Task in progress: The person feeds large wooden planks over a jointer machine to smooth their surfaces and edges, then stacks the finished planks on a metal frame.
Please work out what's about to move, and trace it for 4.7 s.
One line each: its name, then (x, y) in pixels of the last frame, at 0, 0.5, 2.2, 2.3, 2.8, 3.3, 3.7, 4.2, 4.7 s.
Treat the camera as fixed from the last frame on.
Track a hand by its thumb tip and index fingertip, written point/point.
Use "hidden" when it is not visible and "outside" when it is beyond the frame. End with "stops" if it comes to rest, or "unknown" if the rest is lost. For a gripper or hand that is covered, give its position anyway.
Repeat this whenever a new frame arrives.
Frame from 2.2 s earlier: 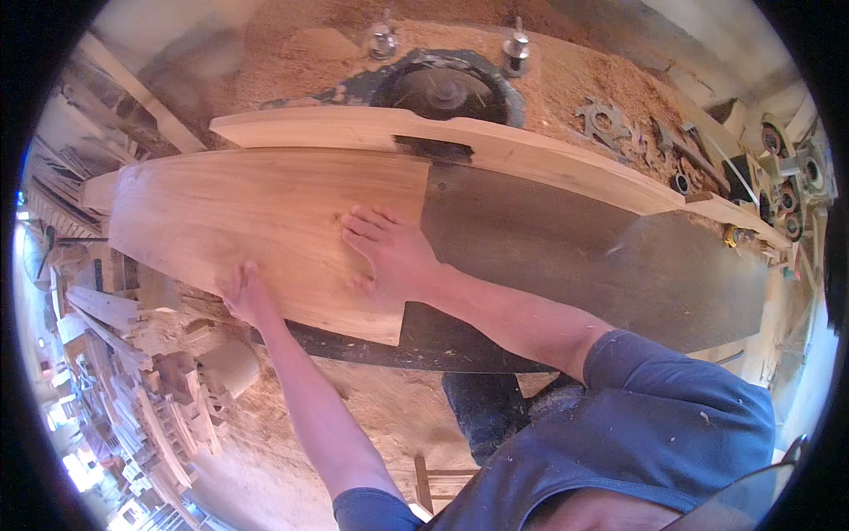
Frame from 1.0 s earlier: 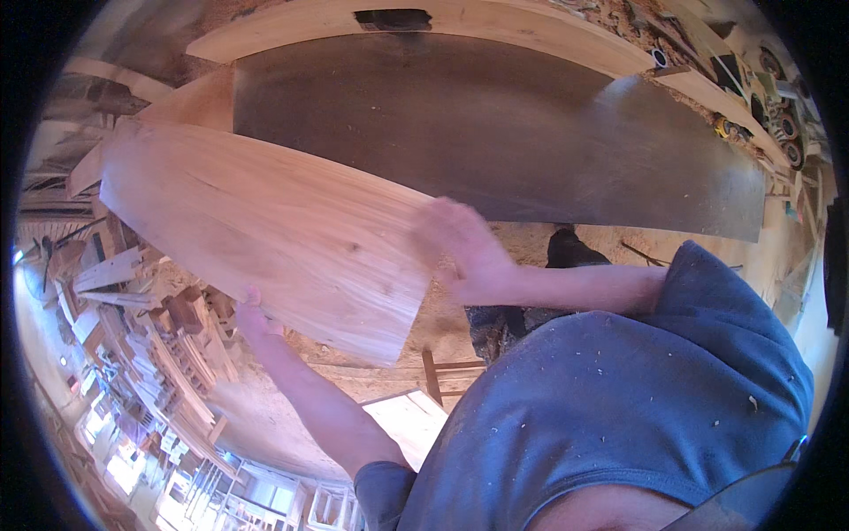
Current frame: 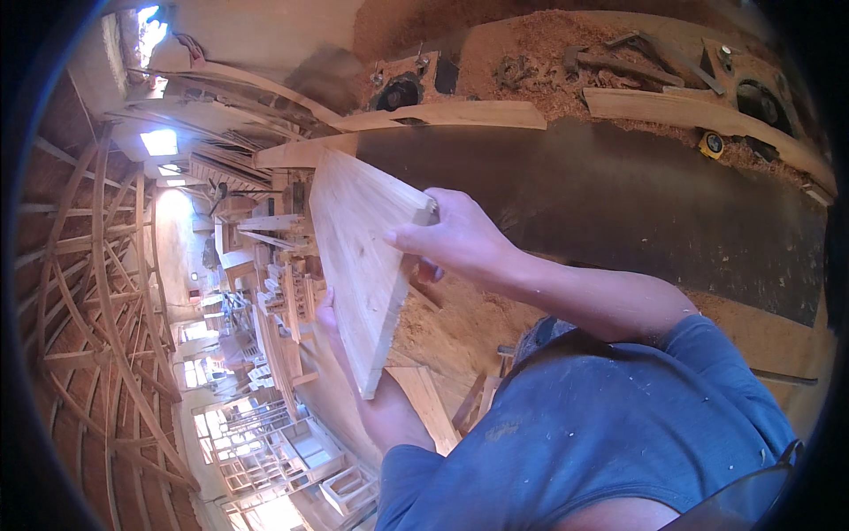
wide light wooden plank: (358, 246) (347, 238) (455, 285) (479, 275) hidden (770, 226) (769, 276) (795, 249) (692, 332)
left hand: (334, 285)/(353, 268) (320, 275)/(337, 269) (352, 244)/(360, 242) (354, 232)/(343, 227) (529, 311)/(493, 264) (719, 217)/(708, 209) (689, 290)/(697, 284) (679, 254)/(696, 238) (681, 346)/(694, 342)
right hand: (393, 238)/(412, 235) (360, 214)/(381, 220) (666, 343)/(674, 319) (673, 327)/(672, 304) (766, 207)/(745, 155) (810, 243)/(806, 232) unknown

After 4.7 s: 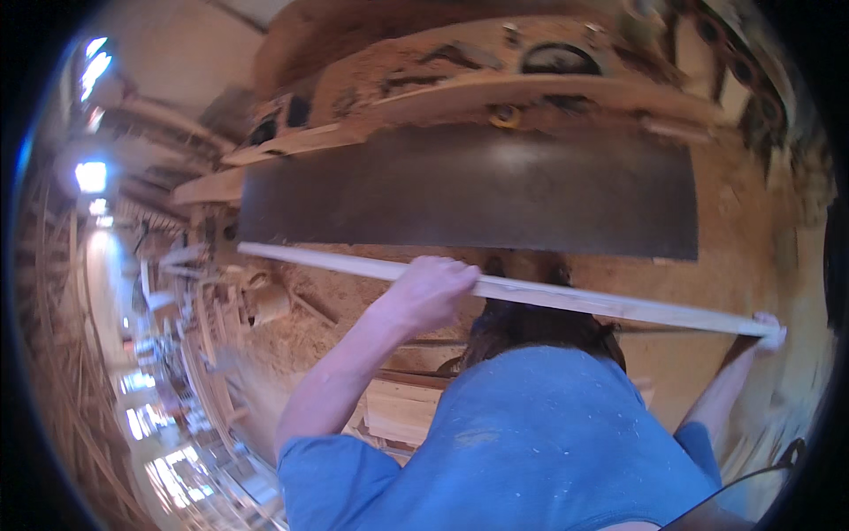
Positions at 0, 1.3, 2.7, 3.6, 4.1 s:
wide light wooden plank: (511, 291) (460, 224) (410, 206) (367, 205) (351, 206)
left hand: (453, 293)/(465, 286) (385, 195)/(362, 192) (347, 178)/(325, 179) (316, 181)/(298, 180) (304, 180)/(288, 180)
right hand: (779, 330)/(769, 330) (697, 267)/(701, 280) (658, 242)/(667, 259) (613, 231)/(620, 243) (588, 231)/(597, 244)

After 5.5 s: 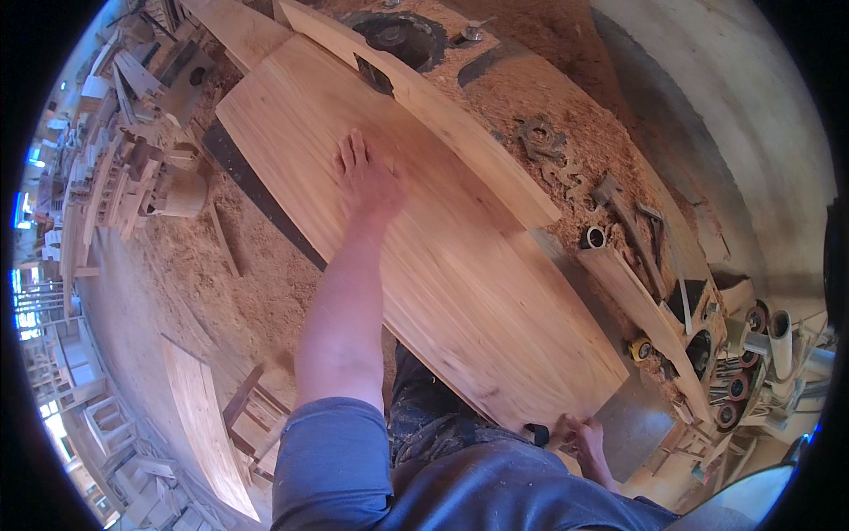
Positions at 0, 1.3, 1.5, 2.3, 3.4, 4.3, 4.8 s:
wide light wooden plank: (405, 232) (424, 256) (411, 244) (357, 185) (347, 169) (308, 126) (293, 111)
left hand: (391, 162)/(362, 136) (361, 214)/(319, 200) (346, 204)/(304, 190) (304, 151)/(269, 140) (350, 200)/(315, 182) (298, 152)/(279, 139) (302, 161)/(279, 152)
right hand: (570, 417)/(572, 425) (554, 404)/(565, 381) (544, 394)/(555, 371) (494, 338)/(506, 310) (460, 310)/(479, 280) (384, 232)/(402, 200) (346, 198)/(362, 161)

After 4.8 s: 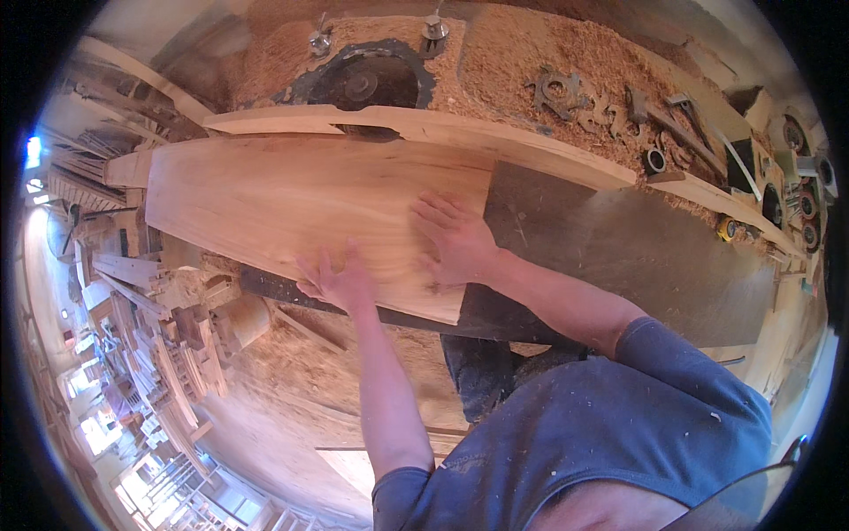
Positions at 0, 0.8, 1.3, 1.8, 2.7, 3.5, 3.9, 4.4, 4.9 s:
wide light wooden plank: (312, 212) (276, 204) (255, 197) (250, 202) (334, 267) (448, 335) (535, 410) (588, 448) (663, 403)
left hand: (353, 245)/(324, 250) (293, 230)/(253, 244) (267, 219)/(249, 225) (277, 284)/(270, 288) (419, 413)/(414, 409) (595, 491)/(585, 501) (692, 450)/(687, 457) (743, 404)/(745, 403) (754, 360)/(754, 355)
right hand: (425, 258)/(416, 216) (349, 242)/(344, 202) (312, 226)/(308, 193) (284, 278)/(273, 251) (447, 319)/(440, 299) (466, 318)/(459, 326) (560, 390)/(545, 384) (613, 447)/(614, 440) (664, 418)/(666, 410)

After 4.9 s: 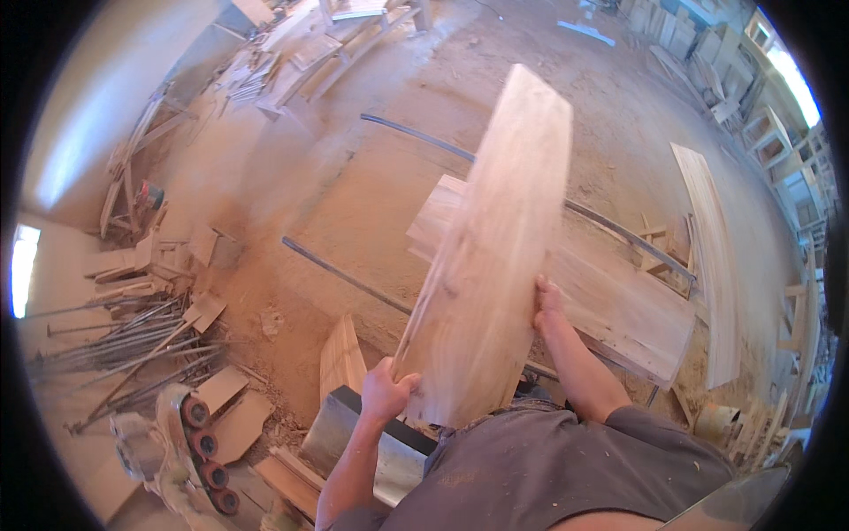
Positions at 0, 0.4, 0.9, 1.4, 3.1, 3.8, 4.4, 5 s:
wide light wooden plank: (494, 252) (433, 262) (451, 213) (480, 155) stops
wide wooden plank with dark knots and crack: (577, 279) (577, 279) (577, 279) (577, 279) (558, 304) (588, 354) (638, 363) (601, 471)
left hand: (416, 379)/(402, 372) (370, 377)/(365, 374) (375, 265)/(378, 260) (412, 271)/(420, 275) (508, 315)/(510, 319) (511, 327)/(514, 329) (541, 323)/(545, 317) (628, 328)/(629, 334)
right hand: (537, 277)/(523, 276) (473, 287)/(471, 290) (465, 292)/(467, 297) (486, 335)/(487, 336) (626, 402)/(620, 408) (654, 442)/(639, 451) (676, 528)/(663, 524) outside

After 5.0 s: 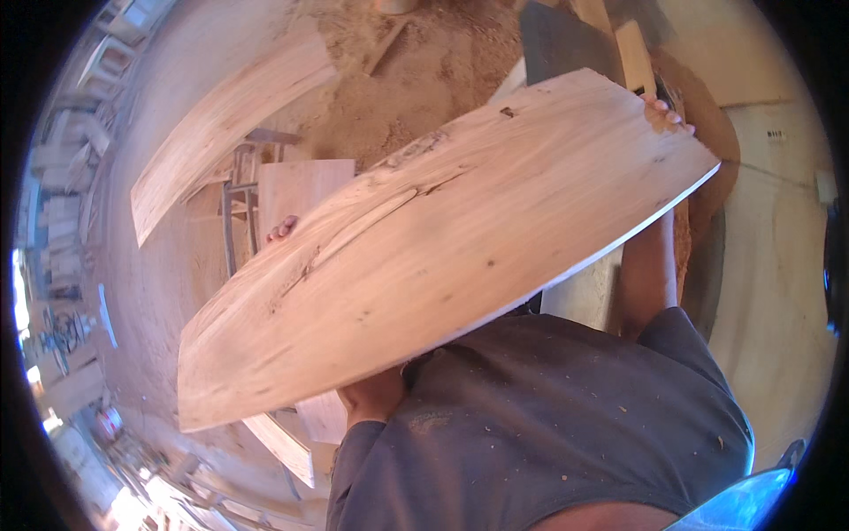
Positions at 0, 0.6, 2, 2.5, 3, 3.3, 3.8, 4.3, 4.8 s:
wide wooden plank with dark knots and crack: (431, 252) (407, 246) (472, 164) (418, 193) (373, 191) (395, 186) (455, 186) (462, 186) (466, 180)
left hand: (272, 296)/(282, 274) (256, 176)/(279, 165) (408, 5)/(441, 18) (400, 17)/(409, 12) (389, 47)/(393, 45) (419, 49)/(420, 47) (468, 100)/(447, 68) (452, 90)/(406, 74) (522, 80)/(518, 54)
right hand: (689, 142)/(680, 124) (661, 273)/(649, 260) (493, 478)/(489, 457) (439, 496)/(430, 476) (413, 486)/(414, 496) (434, 497)/(424, 490) (449, 453)/(445, 452) (417, 440)/(404, 433) (423, 445)/(417, 450)

